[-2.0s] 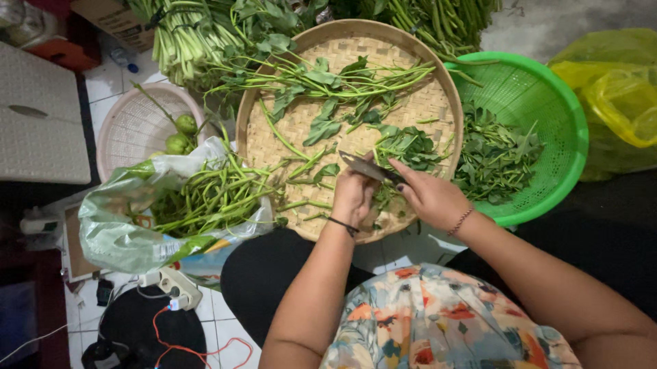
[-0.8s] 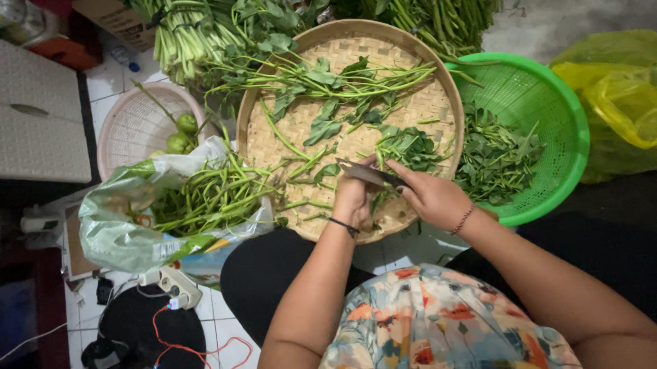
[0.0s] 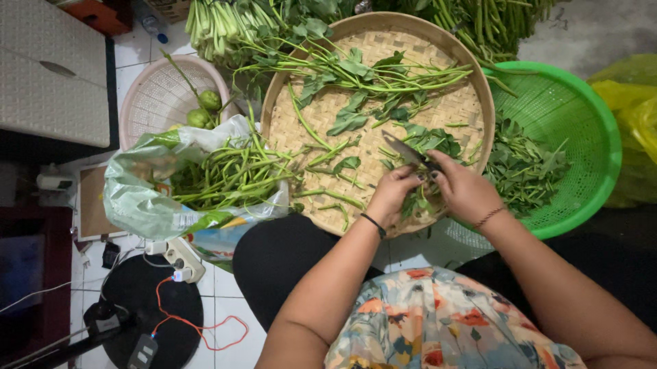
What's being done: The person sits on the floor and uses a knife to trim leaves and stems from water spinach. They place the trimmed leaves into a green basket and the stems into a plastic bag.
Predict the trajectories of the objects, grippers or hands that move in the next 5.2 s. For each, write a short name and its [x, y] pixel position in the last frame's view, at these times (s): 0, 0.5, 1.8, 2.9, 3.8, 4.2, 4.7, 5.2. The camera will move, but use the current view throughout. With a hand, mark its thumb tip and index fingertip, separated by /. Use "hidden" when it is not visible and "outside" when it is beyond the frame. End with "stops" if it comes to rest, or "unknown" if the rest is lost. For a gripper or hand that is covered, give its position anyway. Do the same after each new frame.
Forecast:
knife with wooden handle: [423, 160] [439, 153] [487, 133] [445, 166] [453, 166] [456, 166] [439, 164] [426, 170]
short leafy water spinach sprig: [416, 197] [418, 182] hidden hidden hidden hidden hidden hidden
long water spinach stalk: hidden hidden [380, 37] [423, 208] [402, 180] [382, 189] [390, 193] [402, 190]
left hand: [418, 178]/[423, 169] [400, 154]/[401, 145] [356, 70]/[363, 67] [423, 250]/[443, 245] [384, 177]/[389, 175] [371, 172]/[377, 161] [380, 176]/[386, 160] [392, 179]/[400, 170]
right hand: [438, 177]/[433, 152] [451, 167]/[447, 149] [503, 122]/[472, 112] [439, 196]/[427, 201] [421, 192]/[426, 184] [467, 163]/[441, 158] [443, 157]/[432, 173] [429, 167]/[420, 177]

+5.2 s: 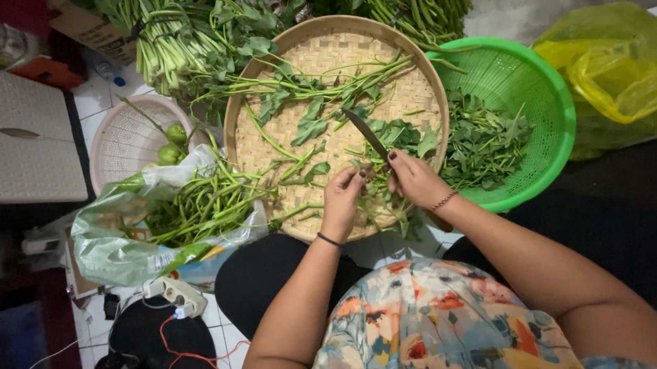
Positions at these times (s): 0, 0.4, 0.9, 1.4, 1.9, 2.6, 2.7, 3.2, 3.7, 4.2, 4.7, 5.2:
knife with wooden handle: [391, 161] [386, 163] [384, 151] [395, 169] [389, 168] [378, 164] [378, 155] [385, 174] [369, 166] [375, 183] [378, 169] [379, 143]
long water spinach stalk: [374, 184] [374, 181] [377, 183] [350, 187] [355, 187] [367, 184] [361, 178] [334, 172] [347, 178] [347, 172] [362, 166] [345, 167]
left hand: [362, 176]/[368, 166] [367, 179]/[363, 167] [378, 193]/[380, 184] [342, 171]/[346, 162] [351, 174]/[355, 164] [371, 186]/[371, 183] [358, 181]/[359, 180] [334, 168]/[334, 163] [345, 172]/[346, 167] [345, 170]/[342, 163] [361, 182]/[358, 169] [348, 179]/[352, 172]
right hand: [393, 158]/[388, 169] [390, 162]/[379, 163] [393, 156]/[395, 165] [398, 157]/[387, 165] [389, 158]/[376, 156] [380, 159]/[378, 171] [384, 155]/[381, 166] [384, 160]/[379, 175] [370, 164]/[370, 176] [374, 165]/[362, 176] [375, 155]/[367, 167] [384, 144]/[390, 154]

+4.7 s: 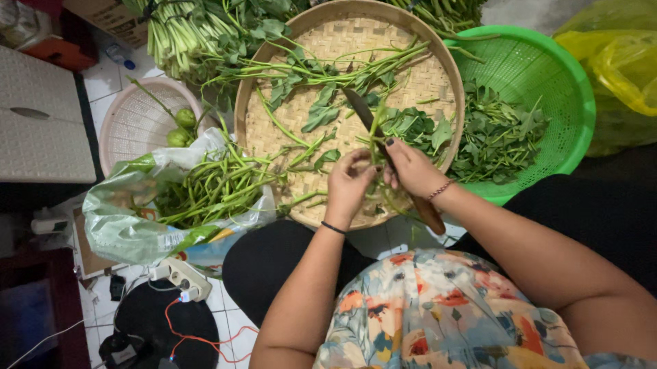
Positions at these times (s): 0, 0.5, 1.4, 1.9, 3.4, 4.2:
knife with wooden handle: [390, 157] [392, 130] [386, 171] [383, 135] [385, 134] [381, 141]
long water spinach stalk: [374, 154] [356, 155] [345, 143] [365, 137] [336, 141] [350, 148]
left hand: [372, 171]/[370, 157] [359, 167]/[364, 160] [355, 159]/[357, 149] [383, 178]/[386, 173] [361, 166]/[361, 157] [350, 162]/[352, 154]
right hand: [388, 142]/[379, 154] [398, 132]/[403, 142] [384, 150]/[373, 162] [390, 135]/[390, 146] [393, 137]/[382, 129] [390, 146]/[383, 144]

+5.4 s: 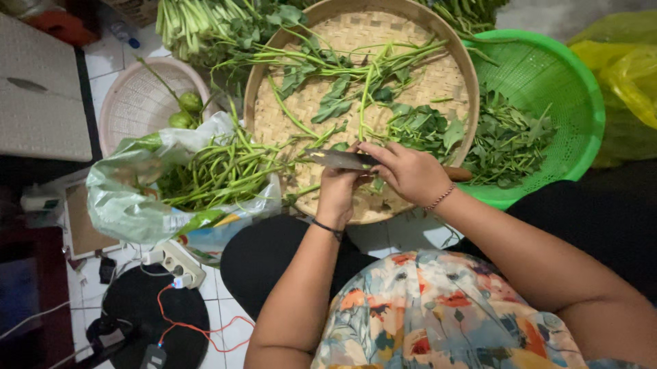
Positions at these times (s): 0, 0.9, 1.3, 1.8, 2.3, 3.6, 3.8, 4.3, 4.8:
knife with wooden handle: [370, 163] [324, 140] [386, 156] [405, 138] [393, 146] [398, 149] [399, 146] stops
long water spinach stalk: [361, 138] [326, 186] [387, 177] [393, 181] [395, 185] [398, 188] [402, 188] [395, 183] [397, 185]
left hand: [361, 165]/[359, 145] [277, 166]/[269, 141] [355, 152]/[355, 141] [375, 146]/[373, 130] [389, 159]/[387, 136] [391, 157]/[391, 142] [396, 159]/[396, 154] [382, 152]/[382, 139] [386, 155]/[386, 141]
right hand: [376, 171]/[361, 143] [315, 141]/[316, 157] [379, 175]/[383, 174] [415, 153]/[404, 120] [398, 158]/[394, 128] [401, 159]/[398, 128] stops

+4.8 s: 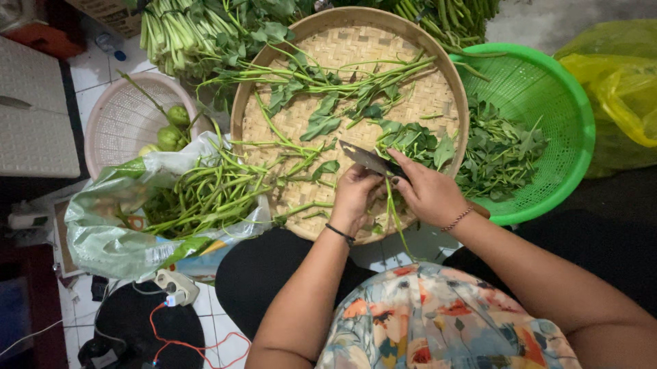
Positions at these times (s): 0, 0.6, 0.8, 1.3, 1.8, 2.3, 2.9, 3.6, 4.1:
knife with wooden handle: [390, 168] [389, 168] [391, 163] [388, 175] [390, 163] [383, 177] [389, 165] [398, 157] [402, 155]
long water spinach stalk: [391, 205] [395, 205] [398, 207] [389, 201] [397, 206] [391, 207] [399, 203] stops
left hand: [380, 175]/[380, 160] [385, 178]/[387, 170] [389, 184]/[389, 171] [370, 174]/[364, 150] [387, 184]/[389, 175] [361, 168]/[364, 153] [379, 180]/[379, 154] [394, 185]/[392, 166] [397, 197]/[395, 152]
right hand: [397, 182]/[390, 148] [395, 181]/[387, 147] [398, 177]/[392, 143] [394, 188]/[389, 151] [396, 176]/[391, 142] [390, 191]/[383, 154] [396, 179]/[390, 143] [404, 170]/[400, 136] [406, 165]/[402, 132]

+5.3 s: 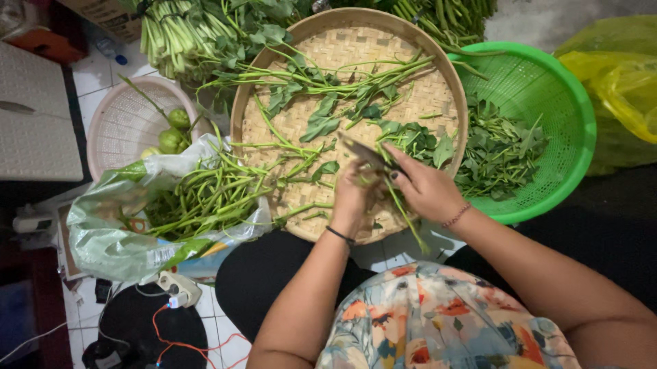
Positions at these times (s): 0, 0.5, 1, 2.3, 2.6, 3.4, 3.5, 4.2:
knife with wooden handle: [388, 165] [385, 174] [391, 161] [389, 166] [383, 177] [385, 189] [381, 182] [390, 171]
long water spinach stalk: [397, 203] [391, 207] [396, 208] [393, 205] [382, 200] [371, 202] [372, 199] [385, 194]
left hand: [374, 174]/[371, 159] [369, 177]/[367, 159] [383, 183]/[376, 160] [385, 181]/[387, 170] [373, 177]/[374, 156] [360, 164]/[357, 150] [361, 168]/[362, 152] [372, 178]/[373, 164]
right hand: [395, 177]/[386, 143] [392, 187]/[384, 152] [399, 175]/[389, 143] [394, 178]/[387, 144] [391, 192]/[382, 157] [390, 200]/[380, 163] [390, 198]/[381, 159] [396, 184]/[388, 149]

